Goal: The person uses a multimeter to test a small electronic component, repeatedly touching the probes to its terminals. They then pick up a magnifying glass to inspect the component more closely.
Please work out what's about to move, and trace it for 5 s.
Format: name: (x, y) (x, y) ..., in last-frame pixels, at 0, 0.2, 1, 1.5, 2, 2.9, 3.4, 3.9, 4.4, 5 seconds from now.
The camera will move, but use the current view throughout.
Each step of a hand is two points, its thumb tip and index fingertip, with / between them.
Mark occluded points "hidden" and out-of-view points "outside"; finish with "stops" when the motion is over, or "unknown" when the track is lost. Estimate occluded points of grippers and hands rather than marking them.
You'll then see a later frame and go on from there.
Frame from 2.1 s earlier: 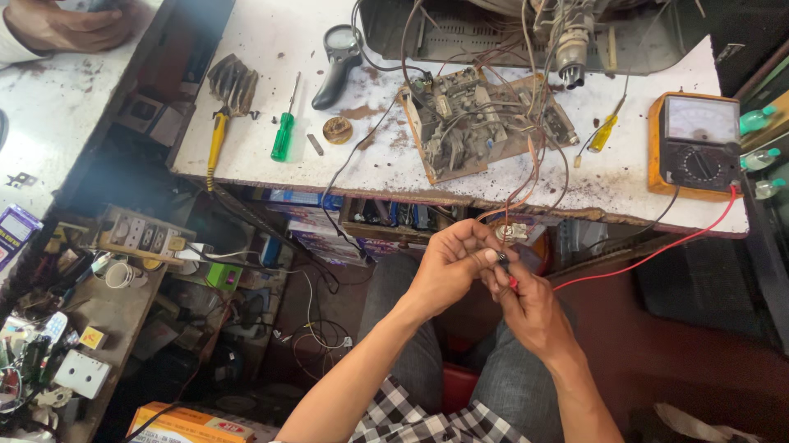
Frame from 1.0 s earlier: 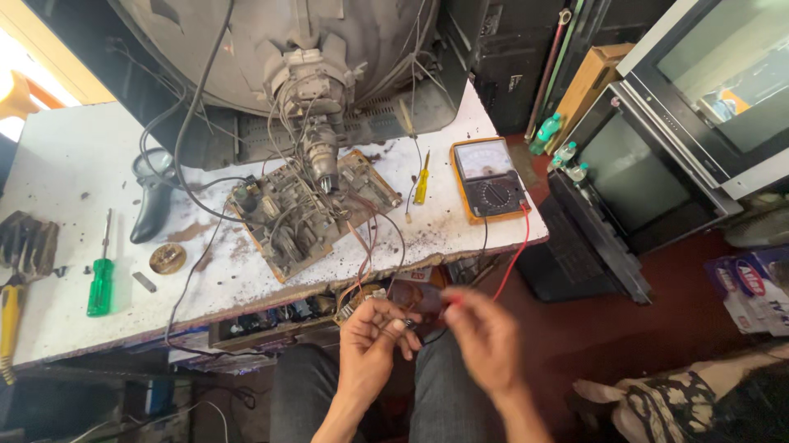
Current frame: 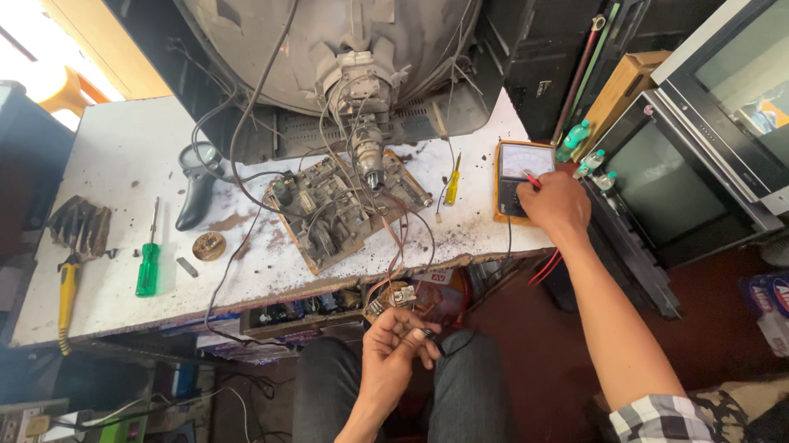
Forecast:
red multimeter probe: (534, 182) (530, 185) (526, 186) (524, 195) (579, 165) (432, 341) (436, 347) (463, 325) (452, 337) (452, 342)
black multimeter probe: (430, 336) (432, 337) (437, 339) (439, 342) (434, 342) (398, 328) (404, 336) (414, 332) stops
yellow analog multimeter: (525, 181) (519, 182) (509, 181) stops
left hand: (421, 328)/(420, 327) (423, 330)/(422, 330) (428, 333)/(428, 333) (430, 337)/(429, 335) (425, 337)/(425, 335) (386, 323)/(385, 323) (396, 334)/(395, 329) (403, 331)/(401, 335) (393, 329)/(393, 327) (399, 330)/(398, 326)
right hand: (524, 187)/(536, 197) (518, 191)/(531, 198) (513, 203)/(511, 190) (505, 199)/(526, 197) (568, 163)/(552, 178) (410, 341)/(412, 321) (406, 336)/(405, 324) (441, 321)/(434, 312) (429, 333)/(419, 330) (428, 339)/(415, 321)

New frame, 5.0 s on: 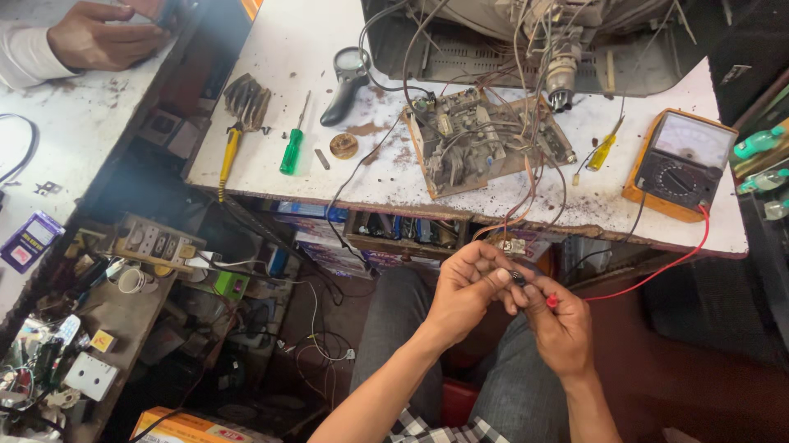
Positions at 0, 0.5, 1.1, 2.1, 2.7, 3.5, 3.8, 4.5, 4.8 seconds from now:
red multimeter probe: (552, 302) (561, 292) (536, 289) (532, 284) (538, 286) (537, 286) (539, 284) (541, 286) (563, 286)
black multimeter probe: (518, 278) (518, 278) (520, 279) (517, 276) (523, 275) (524, 275) (524, 276) (527, 276) (532, 272)
small electronic component: (508, 269) (510, 270) (512, 271) (511, 268) (516, 269) (517, 270) (517, 270) (520, 269) (524, 268)
left hand: (505, 270)/(506, 266) (508, 271)/(508, 267) (512, 271)/(512, 267) (507, 269)/(509, 266) (515, 268)/(518, 268) (517, 266)/(517, 265) (518, 268)/(520, 267) (519, 269)/(521, 268) (521, 263)/(521, 259)
right hand: (527, 290)/(516, 270) (539, 286)/(541, 265) (541, 295)/(542, 275) (536, 290)/(536, 270) (543, 294)/(543, 271) (546, 292)/(542, 273) (545, 292)/(544, 271) (546, 293)/(545, 273) (576, 289)/(558, 280)

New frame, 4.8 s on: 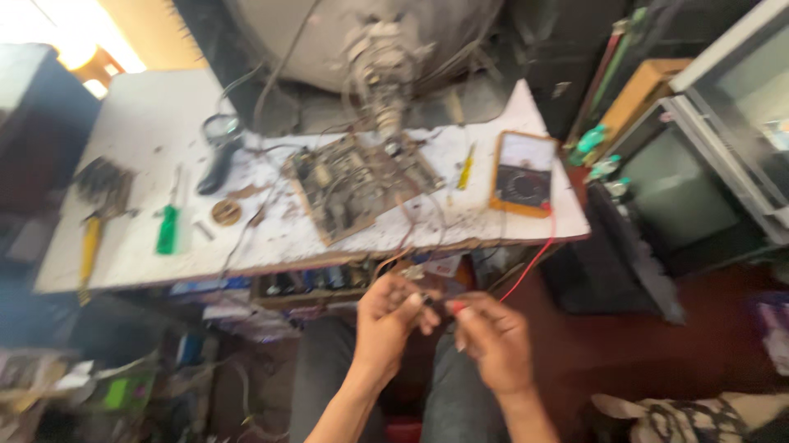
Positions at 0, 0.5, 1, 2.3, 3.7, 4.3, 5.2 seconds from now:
red multimeter probe: (456, 308) (447, 305) (440, 307) (436, 310) (434, 308) (436, 308) (448, 298)
black multimeter probe: (429, 302) (438, 292) (465, 280) (443, 312) (442, 313) (445, 313) (465, 300)
small electronic component: (422, 300) (426, 299) (427, 300) (427, 301) (428, 301) (428, 300) (437, 288)
left hand: (418, 296)/(416, 292) (424, 298)/(424, 292) (425, 300)/(427, 296) (425, 299)/(425, 296) (428, 300)/(428, 298) (428, 299)/(429, 298) (434, 285)/(435, 285)
right hand: (466, 308)/(451, 304) (455, 310)/(444, 311) (446, 311)/(443, 314) (448, 317)/(446, 299) (449, 318)/(447, 300) (450, 317)/(448, 299) (473, 304)/(472, 290)

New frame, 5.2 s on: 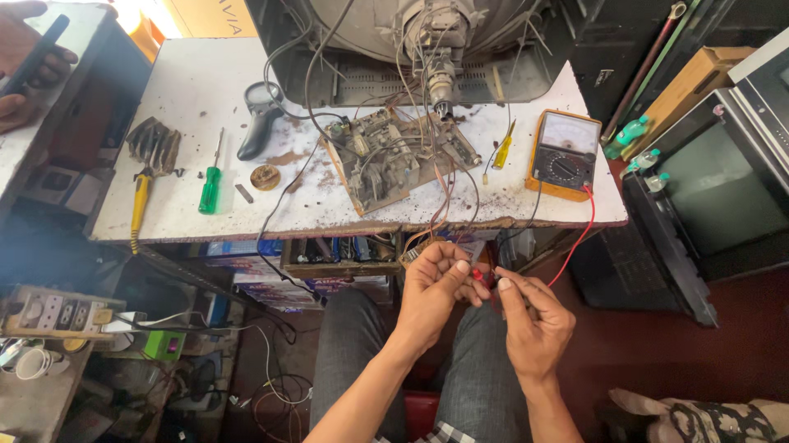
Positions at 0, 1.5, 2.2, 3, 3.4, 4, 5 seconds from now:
red multimeter probe: (477, 274) (475, 281) (475, 279) (505, 255) (534, 270) (482, 283) (478, 285)
black multimeter probe: (496, 277) (489, 284) (493, 278) (470, 279) stops
left hand: (464, 260)/(465, 260) (466, 271)/(467, 269) (464, 269)/(466, 266) (459, 269)/(458, 267) (459, 269)/(458, 268) (461, 272)/(460, 271) (460, 278)/(459, 271)
right hand: (504, 282)/(503, 268) (491, 286)/(493, 269) (498, 285)/(496, 268) (476, 282)/(476, 283) (530, 278)/(530, 259) (486, 289)/(486, 270) (483, 291)/(483, 275)

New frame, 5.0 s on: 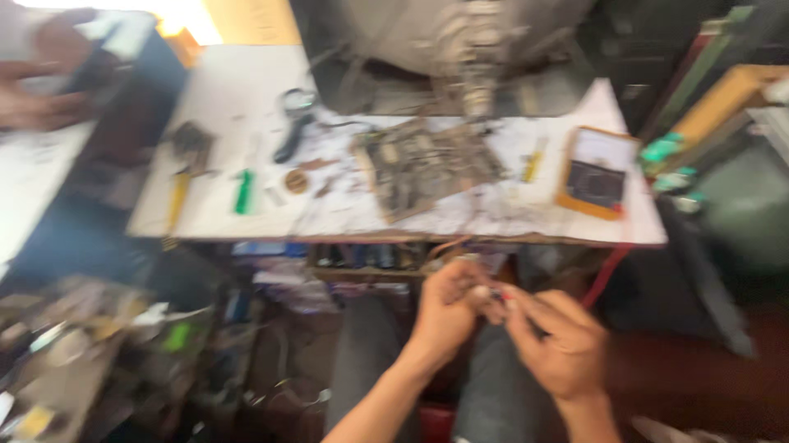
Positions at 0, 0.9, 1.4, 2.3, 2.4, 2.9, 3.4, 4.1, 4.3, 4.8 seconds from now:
red multimeter probe: (508, 297) (506, 300) (490, 319) (507, 318) (504, 314) (487, 285) (501, 281) (504, 276) (517, 274) (504, 292)
black multimeter probe: (497, 294) (489, 294) (475, 311) (493, 309) (491, 310) (479, 280) (493, 283) (516, 287) (509, 278) (491, 291)
small electronic component: hidden hidden hidden hidden hidden (457, 277) (474, 284) (479, 284) (472, 282) (479, 286)
left hand: (489, 288)/(488, 282) (474, 287)/(474, 284) (333, 235)/(331, 231) (334, 214)/(333, 209) (333, 218)/(335, 212) (450, 279)/(452, 273) (462, 284)/(465, 278) (467, 287)/(471, 282) (470, 283)/(471, 279) (479, 285)/(479, 282)
right hand: (513, 303)/(513, 286) (501, 308)/(498, 283) (476, 320)/(479, 309) (494, 320)/(497, 308) (492, 317)/(495, 306) (470, 284)/(466, 278) (483, 285)/(477, 285) (485, 283)/(483, 288) (495, 287)/(499, 275) (488, 298)/(488, 285)

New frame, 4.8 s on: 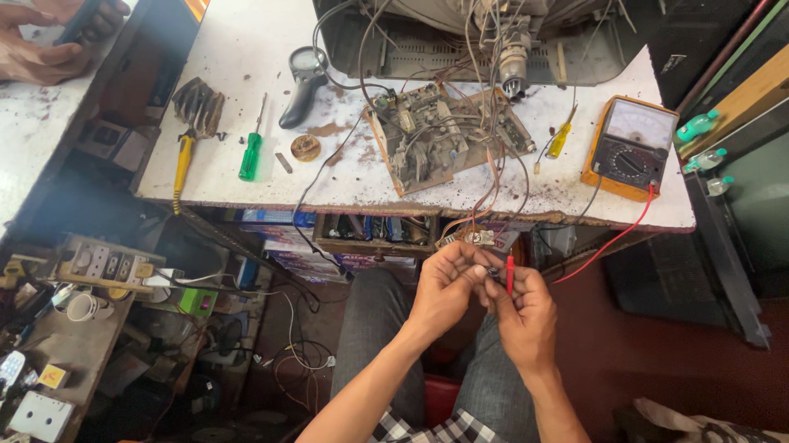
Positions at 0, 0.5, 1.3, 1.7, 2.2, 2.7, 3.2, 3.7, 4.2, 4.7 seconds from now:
black multimeter probe: (496, 273) (494, 271) (499, 271) (491, 270) (491, 269) (495, 267) (489, 267) (497, 265) (530, 251) (526, 248)
right hand: (492, 281)/(493, 267) (498, 285)/(503, 267) (510, 288)/(511, 269) (505, 286)/(507, 266) (507, 287)/(507, 267) (509, 286)/(509, 266) (505, 284)/(506, 264) (522, 278)/(513, 277) (529, 273)/(509, 276) (512, 274)/(497, 267)

